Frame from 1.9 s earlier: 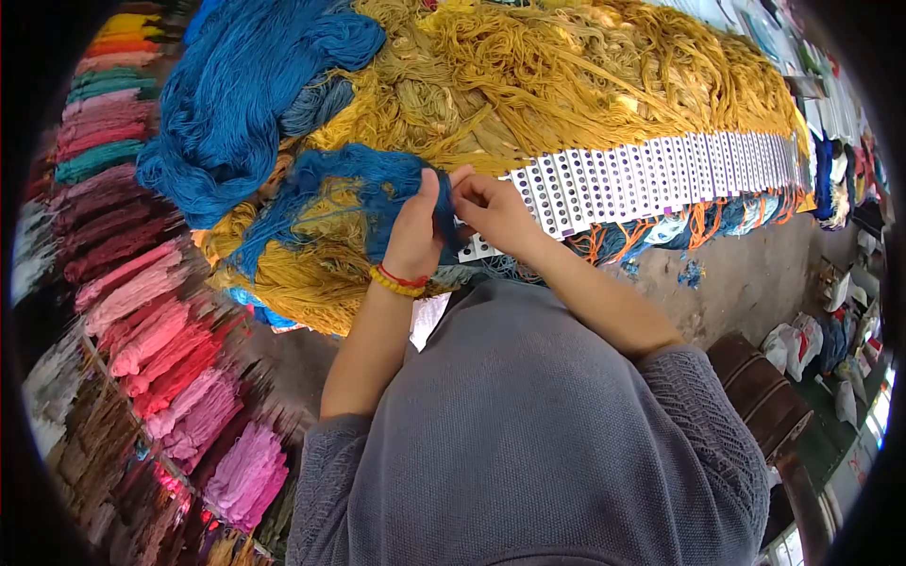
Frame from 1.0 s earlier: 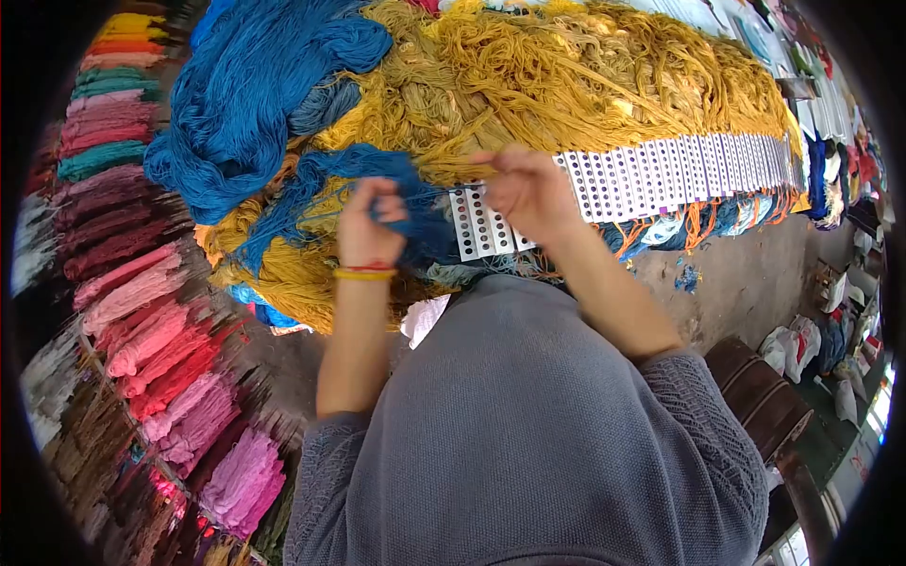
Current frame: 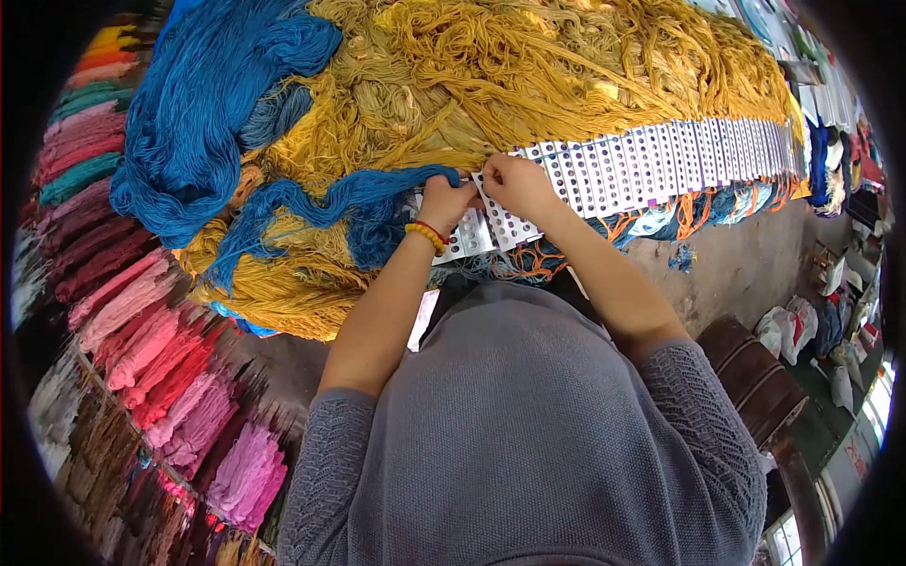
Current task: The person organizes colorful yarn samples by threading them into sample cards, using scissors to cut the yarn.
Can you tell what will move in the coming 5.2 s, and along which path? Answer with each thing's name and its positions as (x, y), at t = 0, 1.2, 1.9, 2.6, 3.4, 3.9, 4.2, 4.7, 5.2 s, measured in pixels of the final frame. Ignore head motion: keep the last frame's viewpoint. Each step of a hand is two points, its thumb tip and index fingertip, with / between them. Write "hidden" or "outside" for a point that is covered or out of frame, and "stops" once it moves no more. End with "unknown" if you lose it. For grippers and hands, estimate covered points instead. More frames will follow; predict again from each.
thin bundle of blue yarn strands: (354, 191) (285, 235) (317, 200) (297, 211) (356, 183) (361, 183) (368, 178) (275, 224) (332, 183)
left hand: (476, 182)/(479, 179) (213, 235)/(228, 231) (407, 203)/(442, 191) (246, 217)/(246, 228) (487, 179)/(490, 173) (485, 177)/(486, 179) (476, 177)/(488, 167) (222, 233)/(239, 228) (399, 183)/(460, 180)
right hand: (488, 177)/(493, 175) (495, 175)/(493, 160) (424, 221)/(424, 224) (593, 138)/(597, 150) (503, 171)/(508, 168) (502, 171)/(506, 170) (506, 178)/(508, 172) (504, 169)/(504, 156) (443, 214)/(443, 220)

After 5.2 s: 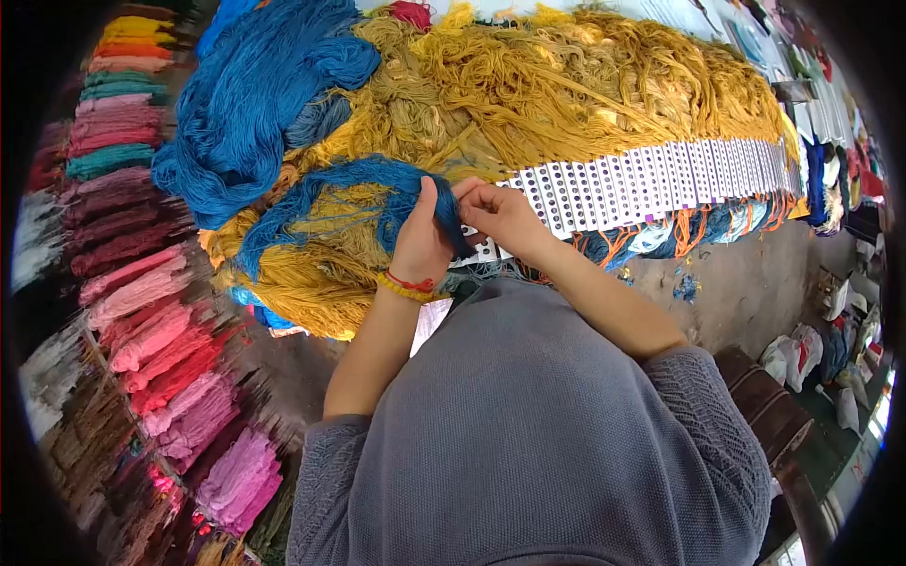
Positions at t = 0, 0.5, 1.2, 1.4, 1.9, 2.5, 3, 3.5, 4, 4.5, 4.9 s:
thin bundle of blue yarn strands: (371, 174) (342, 196) (387, 201) (390, 203) (395, 200) (390, 200) (301, 233) (331, 185) (336, 184) (316, 226) (381, 170)
left hand: (428, 179)/(477, 182) (307, 204)/(306, 215) (511, 188)/(518, 188) (514, 186)/(516, 185) (514, 188)/(514, 192) (455, 185)/(463, 189) (203, 262)/(218, 249) (378, 181)/(412, 180) (429, 193)/(454, 190) (257, 199)/(268, 198) (523, 177)/(525, 180)
right hand: (462, 210)/(461, 216) (565, 162)/(564, 168) (529, 180)/(532, 183) (528, 177)/(531, 179) (530, 185)/(530, 179) (526, 193)/(526, 182) (529, 180)/(528, 170) (468, 198)/(468, 197) (460, 205)/(458, 211) (769, 155)/(763, 153) (544, 170)/(544, 171)

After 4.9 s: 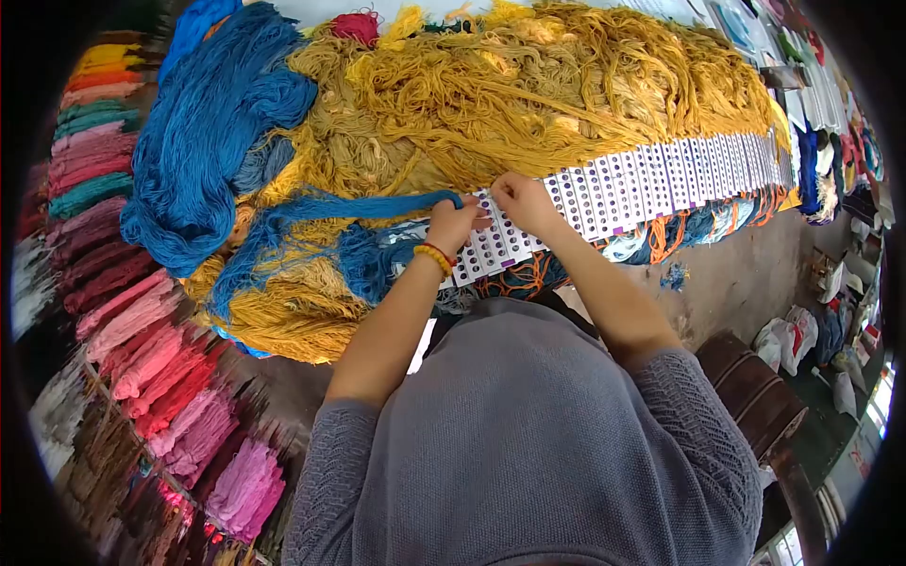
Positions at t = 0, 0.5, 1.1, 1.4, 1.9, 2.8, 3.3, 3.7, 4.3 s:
thin bundle of blue yarn strands: (328, 209) (338, 209) (345, 205) (332, 211) (336, 228) (279, 266) (347, 224) stops
left hand: (474, 202)/(478, 202) (479, 199)/(480, 198) (472, 199)/(483, 193) (368, 219)/(372, 221) (435, 197)/(471, 198) (213, 278)/(219, 272) (492, 199)/(496, 201) (496, 194)/(498, 198) (500, 197)/(501, 204)
right hand: (497, 191)/(498, 192) (492, 191)/(494, 188) (495, 200)/(496, 195) (494, 200)/(494, 185) (456, 231)/(455, 232) (735, 138)/(728, 140) (512, 185)/(512, 184) stops

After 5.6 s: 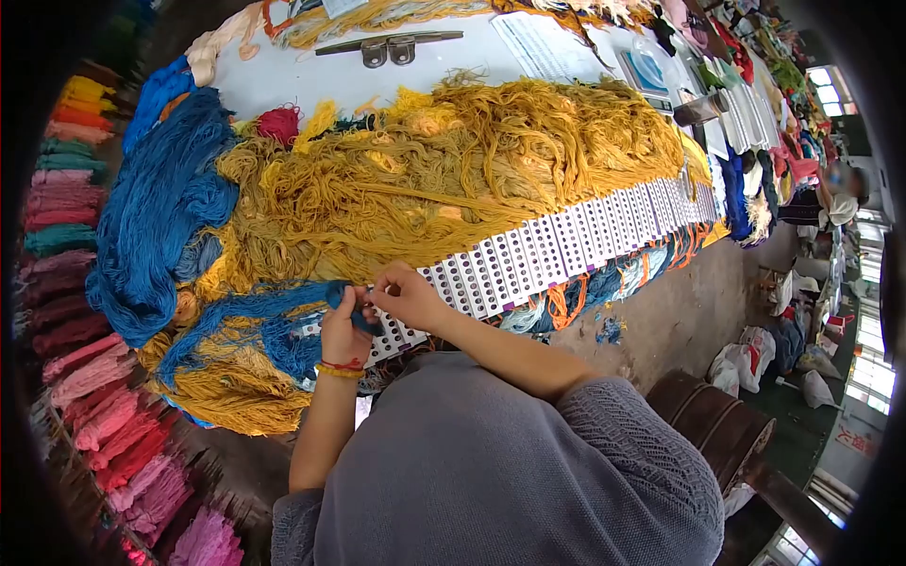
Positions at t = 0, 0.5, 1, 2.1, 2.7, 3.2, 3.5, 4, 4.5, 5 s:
thin bundle of blue yarn strands: (269, 308) (222, 349) (279, 326) (278, 329) (281, 326) (247, 320) (279, 322) (276, 326) (228, 344) (281, 324)
left hand: (347, 286)/(360, 288) (168, 364)/(172, 358) (386, 285)/(393, 290) (398, 277)/(397, 286) (365, 283)/(364, 294) (306, 295)/(321, 293) (382, 284)/(395, 279) (367, 289)/(380, 289) (161, 355)/(168, 352) (403, 284)/(402, 286)
right hand: (374, 293)/(379, 295) (611, 190)/(606, 194) (423, 259)/(424, 257) (407, 276)/(410, 273) (411, 282)/(413, 271) (393, 291)/(396, 282) (388, 298)/(388, 297) (385, 299)/(390, 301) (663, 191)/(656, 194) (427, 273)/(428, 268)

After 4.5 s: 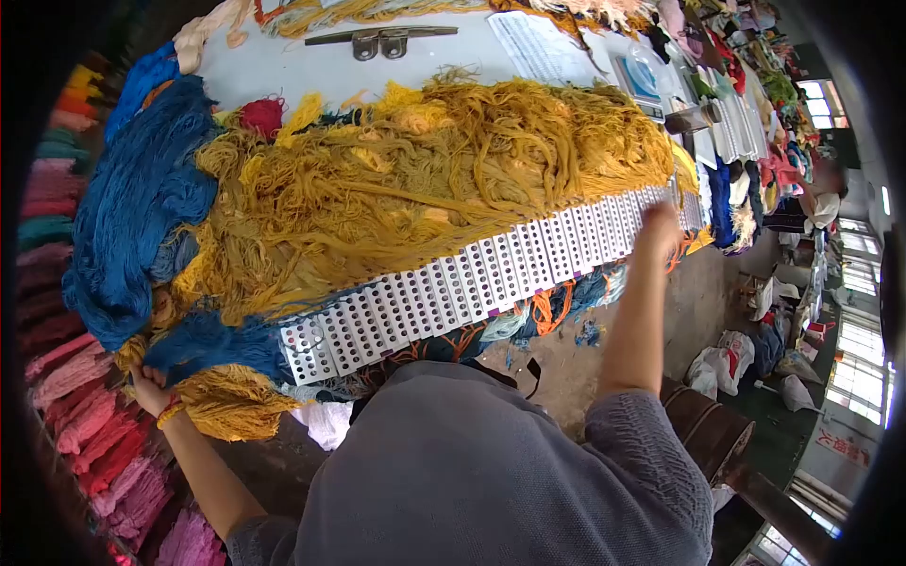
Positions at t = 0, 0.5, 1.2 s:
thin bundle of blue yarn strands: (205, 347) (260, 328) (265, 323)
left hand: (137, 359)/(144, 355) (386, 288)/(384, 290) (388, 283)/(386, 291)
right hand: (655, 200)/(648, 203) (411, 277)/(413, 272) (410, 281)/(413, 272)

